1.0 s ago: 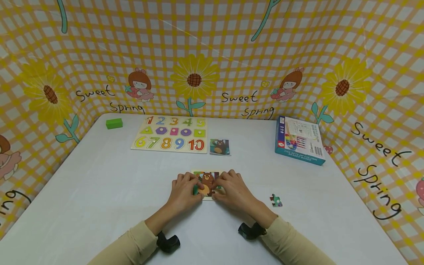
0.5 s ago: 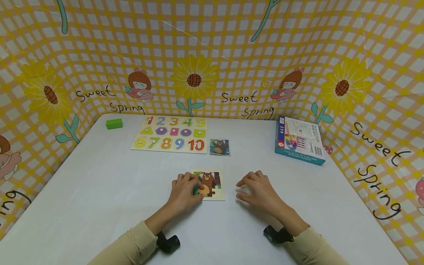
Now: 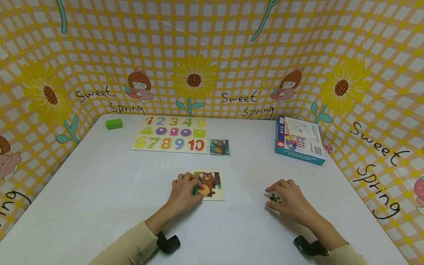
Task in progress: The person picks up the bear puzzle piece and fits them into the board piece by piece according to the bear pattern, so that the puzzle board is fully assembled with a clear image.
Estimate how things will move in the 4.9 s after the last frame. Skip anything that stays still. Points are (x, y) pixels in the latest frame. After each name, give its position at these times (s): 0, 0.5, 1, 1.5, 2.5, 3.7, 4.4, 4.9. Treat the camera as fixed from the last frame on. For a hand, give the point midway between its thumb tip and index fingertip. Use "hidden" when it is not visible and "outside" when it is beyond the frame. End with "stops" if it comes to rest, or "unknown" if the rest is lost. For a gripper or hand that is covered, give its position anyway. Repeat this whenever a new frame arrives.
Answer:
green and brown jigsaw piece: (276, 199) (276, 200) (276, 200) (267, 198) (222, 191) (218, 192) stops
left hand: (214, 191) (214, 192) (214, 192) (214, 192) (214, 192) (219, 191) (223, 191) (224, 191)
right hand: (276, 197) (288, 201) (289, 200) (280, 199) (236, 192) (231, 193) stops

